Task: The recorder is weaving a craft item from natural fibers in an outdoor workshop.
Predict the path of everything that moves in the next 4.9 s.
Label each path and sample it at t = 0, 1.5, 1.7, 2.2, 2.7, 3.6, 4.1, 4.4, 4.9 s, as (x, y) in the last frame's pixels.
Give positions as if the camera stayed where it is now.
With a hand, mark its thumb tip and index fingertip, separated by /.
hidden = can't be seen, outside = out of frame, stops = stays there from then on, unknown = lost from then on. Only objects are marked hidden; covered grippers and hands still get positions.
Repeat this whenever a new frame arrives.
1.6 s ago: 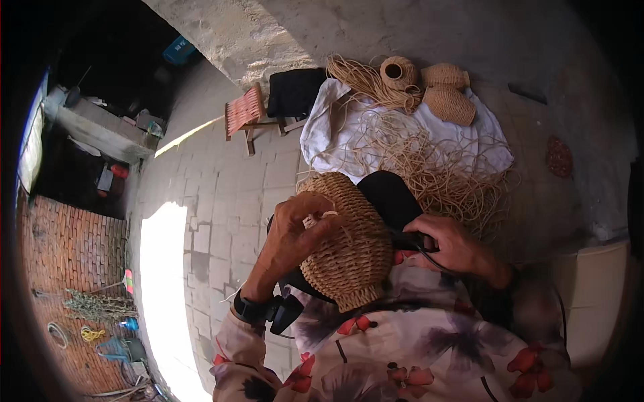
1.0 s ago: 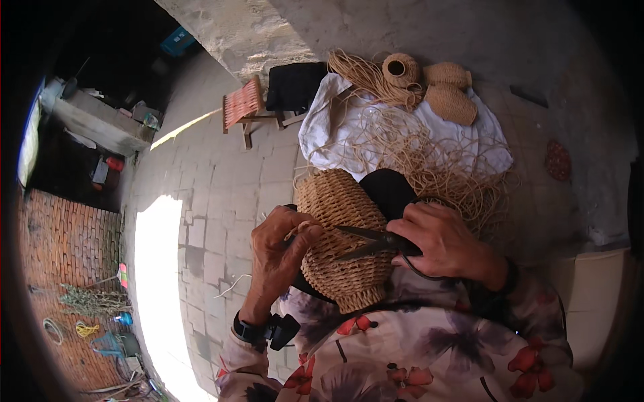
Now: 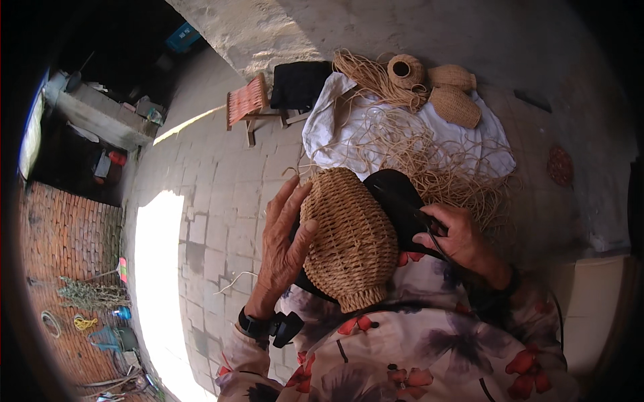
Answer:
large woven fiber vase: (348, 238) (309, 262) (310, 264) (311, 261) (304, 263) (307, 264) (309, 256) (311, 255) (323, 242)
black scissors: (423, 220) (452, 164) (448, 195) (406, 240) (396, 185) (402, 228) (397, 228) (379, 212) (436, 131)
tangled pile of fiber cord: (443, 177) (437, 169) (443, 172) (443, 185) (438, 175) (443, 181) (443, 181) (443, 181) (453, 159)
left hand: (321, 224)/(311, 187) (270, 213)/(275, 210) (266, 214)/(274, 212) (265, 213)/(274, 210) (255, 223)/(265, 222) (261, 220)/(268, 218) (264, 215)/(268, 216) (264, 214)/(270, 216) (277, 201)/(287, 203)
right hand: (413, 244)/(421, 214) (446, 171)/(452, 170) (446, 203)/(453, 203) (406, 249)/(408, 244) (391, 188)/(399, 189) (399, 232)/(405, 220) (397, 234)/(399, 224) (380, 220)/(383, 213) (426, 131)/(431, 135)

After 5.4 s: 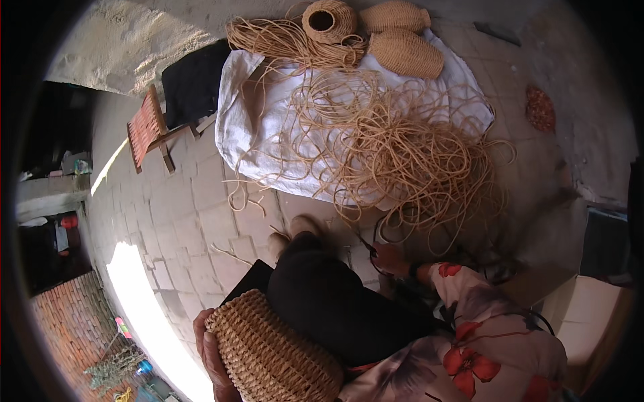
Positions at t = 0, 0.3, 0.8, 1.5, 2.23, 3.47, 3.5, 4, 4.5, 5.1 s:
large woven fiber vase: (274, 350) (272, 350) (268, 359) (276, 365) (286, 375) (295, 352) (295, 353) (292, 361) (288, 371) (291, 350)
black scissors: (370, 249) (360, 221) (339, 210) hidden hidden hidden hidden hidden hidden hidden
left hand: (205, 333)/(210, 310) (204, 333)/(210, 310) (208, 339)/(208, 316) (219, 393)/(214, 378) (268, 401)/(249, 387) (281, 366)/(254, 343) (281, 368)/(254, 344) (284, 378)/(254, 352) (260, 374)/(243, 346) (251, 357)/(238, 342)
right hand: (369, 261)/(375, 250) (360, 232)/(362, 222) (345, 219)/(347, 210) (296, 333)/(298, 317) (353, 359)/(349, 341) (338, 340)/(329, 318) (339, 344)/(330, 319) (357, 376)/(328, 322) (275, 288)/(283, 276) (229, 326)/(236, 308)

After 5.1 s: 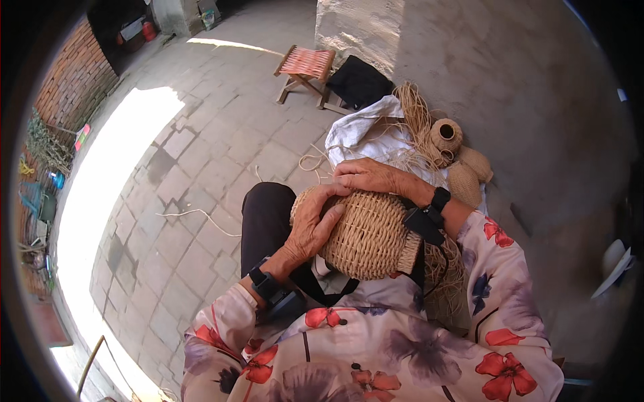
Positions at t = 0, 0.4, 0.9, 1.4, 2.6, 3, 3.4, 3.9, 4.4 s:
large woven fiber vase: (358, 233) (377, 229) (373, 205) (363, 218) (353, 222) (344, 224) (346, 223) (348, 220) (352, 219)
left hand: (339, 210)/(345, 194) (392, 208)/(398, 196) (325, 230)/(321, 213) (316, 236)/(303, 216) (332, 229)/(329, 205) (332, 238)/(332, 200) (330, 234)/(330, 199) (339, 236)/(335, 192) (334, 234)/(326, 195)
right hand: (339, 184)/(337, 187) (337, 153)/(332, 153) (426, 172)/(424, 175) (435, 213)/(435, 207) (345, 233)/(347, 211) (350, 239)/(356, 194) (346, 235)/(353, 188) (344, 233)/(361, 188) (403, 197)/(400, 194)

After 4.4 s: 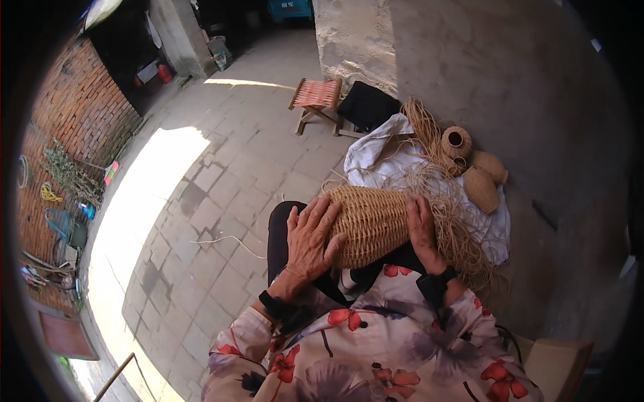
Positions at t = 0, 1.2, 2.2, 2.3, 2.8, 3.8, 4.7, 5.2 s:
large woven fiber vase: (364, 225) (359, 215) (368, 202) (362, 202) (361, 196) (363, 198) (349, 212) (347, 210)
left hand: (346, 237)/(337, 205) (344, 200)/(340, 179) (354, 161)/(351, 161) (346, 156)/(344, 161) (345, 157)/(342, 152) (307, 207)/(307, 191) (302, 205)/(302, 194) (297, 206)/(301, 188)
right hand: (410, 201)/(408, 200) (395, 189)/(393, 193) (422, 178)/(405, 173) (414, 176)/(402, 173) (411, 169)/(400, 168) (416, 168)/(398, 170) (399, 203)/(390, 196) (399, 199)/(392, 215)

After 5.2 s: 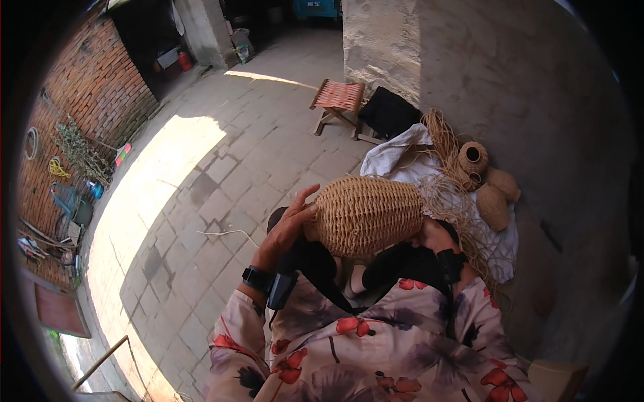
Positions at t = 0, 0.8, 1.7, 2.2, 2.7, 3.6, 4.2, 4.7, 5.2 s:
large woven fiber vase: (363, 216) (367, 245) (369, 244) (395, 248) (432, 230) (486, 241) (474, 278) (476, 276) (492, 213)
left hand: (316, 207)/(321, 189) (332, 218)/(338, 210) (330, 218)/(334, 212) (416, 195)/(412, 181) (404, 226)/(400, 204) (303, 221)/(302, 212) (299, 217)/(298, 211) (299, 216)/(297, 211) (305, 211)/(304, 207)
right hand: (414, 209)/(406, 225) (380, 252)/(387, 215) (392, 239)/(397, 206) (404, 226)/(414, 177) (481, 217)/(466, 219) (522, 246)/(513, 241) (509, 274)/(502, 278) (509, 274)/(501, 276) (526, 235)/(517, 227)

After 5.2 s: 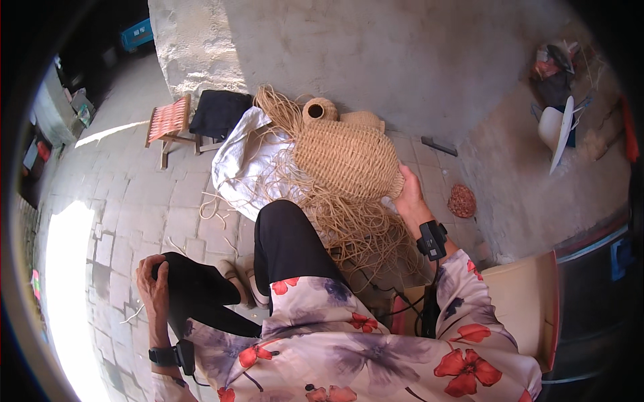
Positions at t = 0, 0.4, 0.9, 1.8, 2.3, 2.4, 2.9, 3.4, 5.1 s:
large woven fiber vase: (348, 161) (250, 228) (248, 250) (237, 264) (205, 265) (205, 263) (212, 266) (210, 267) (230, 296)
left hand: (162, 267)/(161, 263) (215, 263)/(204, 243) (250, 276)/(239, 250) (222, 259)/(215, 226) (163, 280)/(166, 272) (164, 289)/(167, 280) (184, 278)/(185, 281) (181, 277)/(184, 284) (230, 356)/(233, 344)
right hand: (398, 165)/(384, 160) (315, 183)/(298, 187) (283, 213)/(268, 217) (237, 261)/(239, 250) (252, 243)/(243, 223) (260, 268)/(243, 228) (263, 274)/(242, 240) (254, 288)/(225, 275) (234, 296)/(212, 278)

